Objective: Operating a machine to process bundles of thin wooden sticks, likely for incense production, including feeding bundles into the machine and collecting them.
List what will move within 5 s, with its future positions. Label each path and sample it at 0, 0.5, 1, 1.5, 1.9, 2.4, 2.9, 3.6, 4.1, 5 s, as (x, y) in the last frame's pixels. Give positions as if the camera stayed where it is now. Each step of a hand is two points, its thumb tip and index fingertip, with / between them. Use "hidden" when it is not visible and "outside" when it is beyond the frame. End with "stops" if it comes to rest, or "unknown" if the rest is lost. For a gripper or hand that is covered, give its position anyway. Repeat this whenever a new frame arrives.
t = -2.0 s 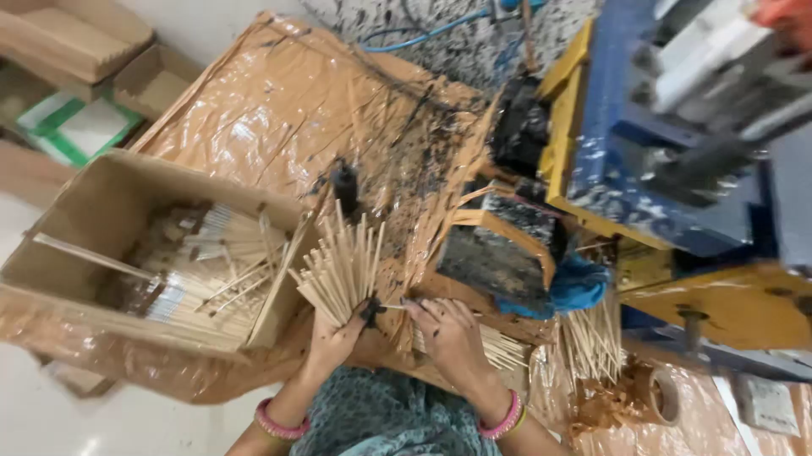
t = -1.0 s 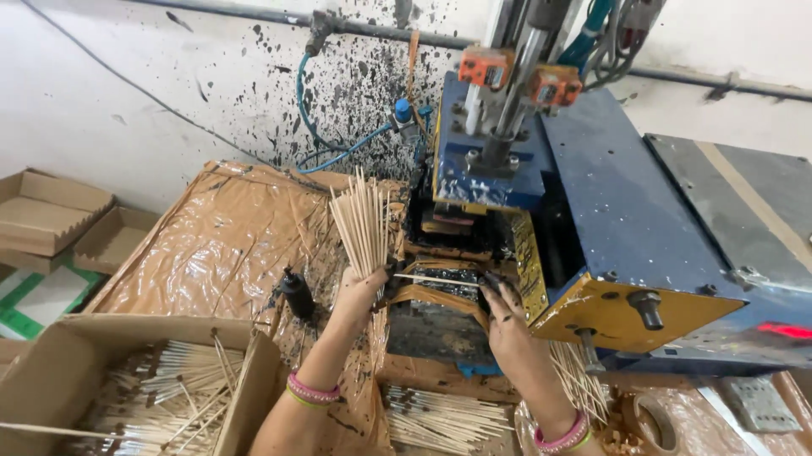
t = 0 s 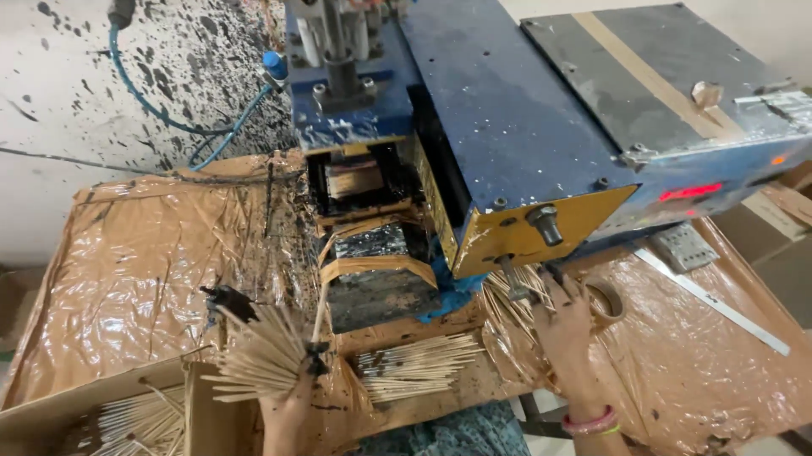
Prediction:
bundle of thin wooden sticks: (264, 357) (252, 243) (266, 217) (249, 373) (325, 328) (263, 223) (282, 318) (269, 266) (274, 212) (371, 327)
thin wooden stick: (318, 319) (348, 263) (362, 247) hidden hidden hidden hidden hidden hidden hidden
thin wooden stick: hidden hidden hidden hidden (394, 321) (360, 245) (423, 253) hidden hidden hidden
thin wooden stick: hidden hidden hidden hidden hidden hidden hidden (363, 286) (369, 240) hidden
left hand: (305, 366)/(305, 352) (294, 282)/(294, 273) (307, 254)/(309, 247) (282, 385)/(280, 374) (335, 352)/(337, 323) (307, 259)/(310, 250) (301, 331)/(300, 321) (306, 297)/(300, 277) (312, 248)/(316, 245) (357, 357)/(348, 341)
right hand: (535, 298)/(541, 274) (411, 257)/(396, 251) (426, 258)/(416, 240) (541, 294)/(539, 275) (437, 305)/(432, 294) (427, 259)/(404, 234) (486, 276)/(483, 271) (423, 278)/(418, 263) (436, 251)/(424, 236) (430, 317)/(423, 305)

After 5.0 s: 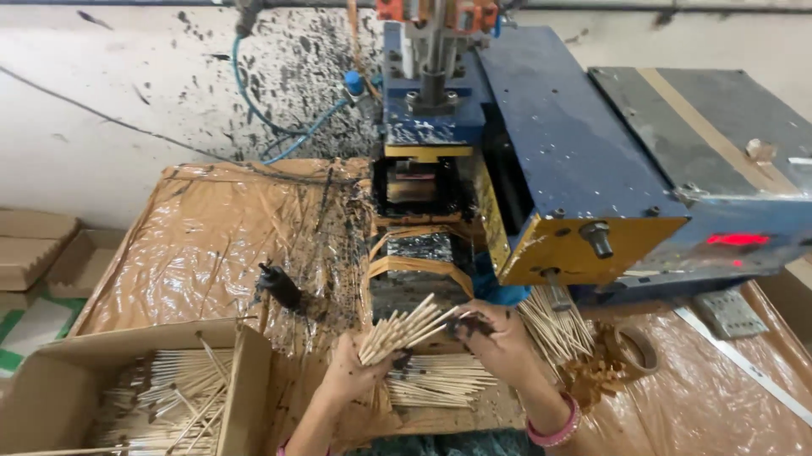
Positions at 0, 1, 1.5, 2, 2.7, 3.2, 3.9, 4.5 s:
bundle of thin wooden sticks: (400, 333) (319, 280) (405, 356) (325, 215) (304, 342) (359, 298) (319, 221) (295, 343)
thin wooden stick: (434, 329) (433, 276) hidden hidden hidden hidden hidden hidden
thin wooden stick: hidden hidden (442, 347) (405, 246) hidden hidden hidden hidden
thin wooden stick: hidden hidden hidden hidden hidden (430, 310) (407, 246) hidden
left hand: (382, 359)/(376, 342) (344, 303)/(345, 302) (387, 370)/(389, 363) (357, 251)/(355, 237) (320, 359)/(315, 341) (364, 333)/(361, 306) (353, 256)/(353, 250) (318, 359)/(319, 352)
right hand: (459, 331)/(453, 318) (489, 295)/(479, 280) (466, 341)/(460, 319) (463, 255)/(441, 240) (557, 318)/(555, 306) (470, 308)/(467, 294) (464, 262)/(466, 246) (480, 363)/(472, 345)

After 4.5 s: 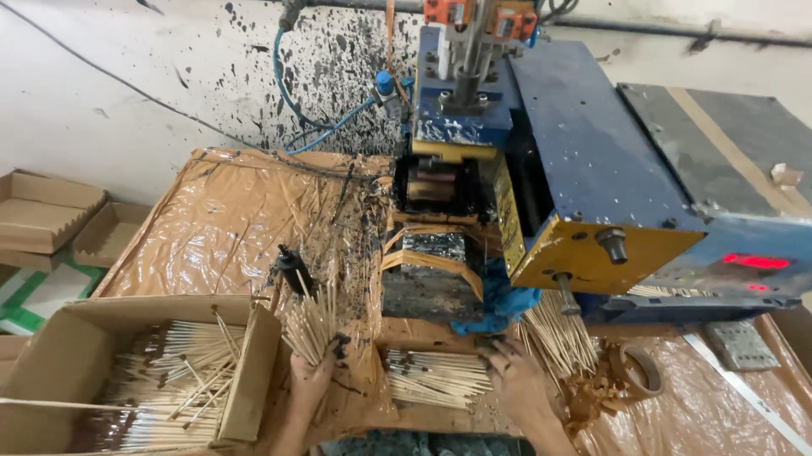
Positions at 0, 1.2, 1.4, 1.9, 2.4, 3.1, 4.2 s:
bundle of thin wooden sticks: (311, 327) (336, 291) (303, 333) (341, 260) (352, 208) (319, 348) (341, 216)
thin wooden stick: hidden (459, 273) (597, 305) hidden hidden hidden hidden
thin wooden stick: hidden hidden hidden (420, 288) (427, 242) hidden hidden
thin wooden stick: hidden hidden hidden hidden hidden (379, 320) (422, 242)
left hand: (332, 345)/(333, 339) (347, 313)/(353, 301) (327, 357)/(326, 342) (366, 289)/(371, 276) (379, 240)/(381, 238) (343, 359)/(342, 355) (369, 247)/(374, 251)
right hand: (492, 368)/(485, 348) (503, 295)/(496, 280) (575, 336)/(582, 319) (477, 295)/(477, 275) (484, 273)/(478, 250) (539, 337)/(556, 314) (487, 266)/(483, 253)

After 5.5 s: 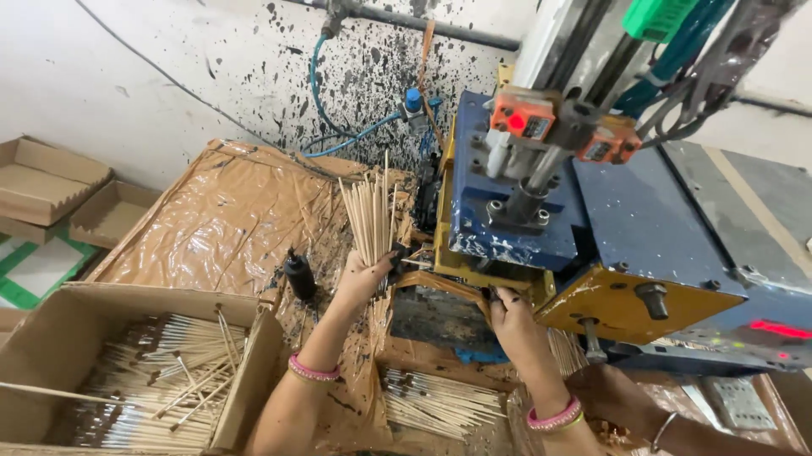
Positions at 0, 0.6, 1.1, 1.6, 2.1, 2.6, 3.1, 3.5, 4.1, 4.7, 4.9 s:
bundle of thin wooden sticks: (370, 220) (320, 328) (371, 285) (318, 344) (359, 330) (357, 219) (387, 217) (335, 321) (394, 315) (374, 216) (365, 221)
thin wooden stick: (439, 267) (629, 379) hidden hidden hidden hidden hidden hidden hidden hidden hidden
thin wooden stick: hidden hidden (421, 298) (353, 325) (426, 355) (435, 266) (447, 266) (481, 320) hidden hidden hidden
thin wooden stick: hidden hidden hidden hidden hidden hidden hidden hidden (446, 340) (435, 265) (439, 265)
left hand: (389, 261)/(396, 251) (336, 349)/(337, 339) (385, 321)/(391, 309) (336, 362)/(337, 353) (369, 354)/(377, 329) (382, 251)/(382, 255) (405, 252)/(408, 249) (341, 341)/(344, 333) (387, 349)/(400, 334) (394, 253)/(398, 252) (389, 256)/(390, 260)
right hand: (497, 304)/(497, 288) (584, 376)/(593, 359) (486, 317)/(485, 302) (449, 398)/(446, 381) (480, 358)/(480, 344) (495, 299)/(484, 278) (502, 301)/(494, 277) (530, 352)/(526, 339) (485, 347)/(489, 331) (495, 298)/(491, 279) (490, 292)/(488, 280)

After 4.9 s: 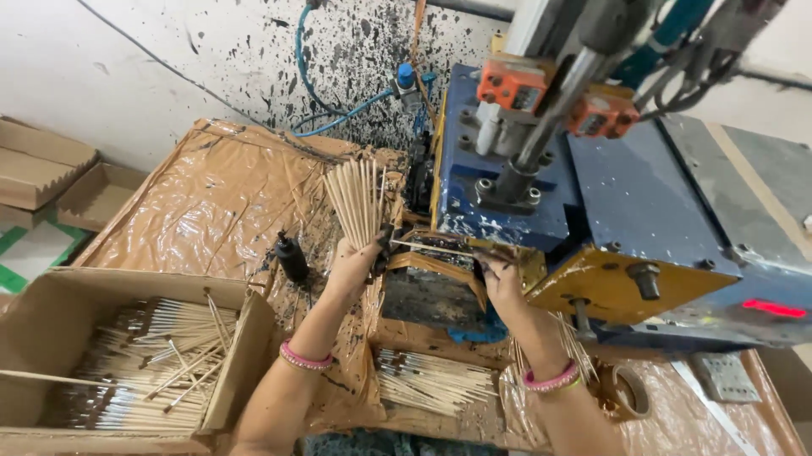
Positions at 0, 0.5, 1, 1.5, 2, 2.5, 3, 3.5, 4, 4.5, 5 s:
bundle of thin wooden sticks: (358, 205) (352, 317) (361, 202) (368, 203) (294, 322) (340, 213) (363, 201) (291, 286) (355, 243) (361, 205) (302, 266)
thin wooden stick: hidden (409, 324) (423, 253) (437, 252) hidden hidden hidden hidden hidden hidden hidden
thin wooden stick: hidden hidden hidden hidden (330, 305) (415, 260) (424, 247) hidden hidden hidden hidden
thin wooden stick: hidden hidden hidden hidden hidden hidden hidden (338, 274) (424, 295) (427, 253) hidden
left hand: (383, 241)/(384, 244) (360, 352)/(366, 336) (376, 243)/(377, 249) (389, 241)/(394, 237) (315, 345)/(319, 335) (361, 252)/(364, 247) (381, 236)/(379, 247) (328, 315)/(335, 316) (371, 281)/(372, 275) (385, 242)/(388, 244) (335, 293)/(342, 296)
right hand: (485, 275)/(484, 264) (524, 363)/(530, 340) (474, 279)/(465, 262) (490, 275)/(488, 262) (564, 364)/(579, 352) (475, 282)/(463, 269) (485, 278)/(482, 264) (585, 355)/(593, 346) (488, 319)/(479, 304) (490, 290)/(487, 274) (567, 347)/(568, 335)

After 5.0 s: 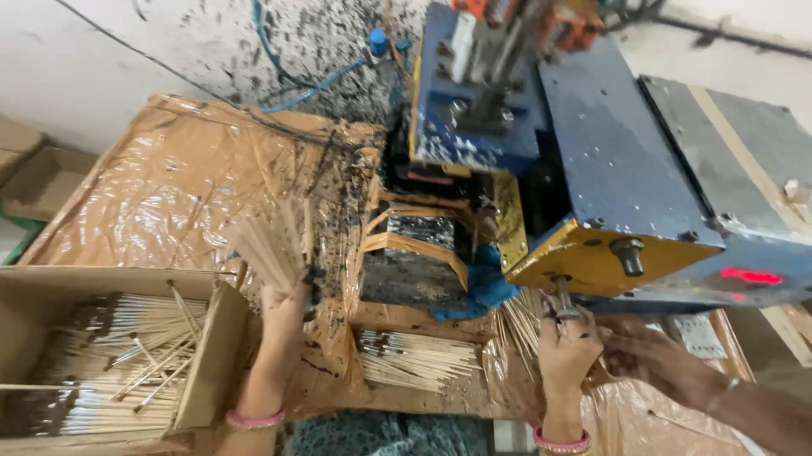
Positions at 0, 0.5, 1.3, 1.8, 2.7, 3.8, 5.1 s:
bundle of thin wooden sticks: (270, 251) (333, 240) (324, 187) (391, 302) (326, 179) (320, 197) (387, 288)
thin wooden stick: (308, 233) (407, 287) (411, 228) hidden hidden hidden hidden
thin wooden stick: hidden hidden hidden (431, 315) (391, 225) hidden hidden
left hand: (307, 277)/(315, 279) (347, 284)/(354, 261) (354, 229)/(357, 227) (384, 339)/(396, 320) (353, 212)/(358, 210) (338, 236)/(338, 231) (387, 322)/(396, 308)
right hand: (547, 316)/(548, 304) (468, 295)/(466, 283) (468, 252)/(462, 238) (482, 331)/(486, 305) (458, 250)/(453, 233) (454, 264)/(439, 251) (482, 312)/(479, 298)

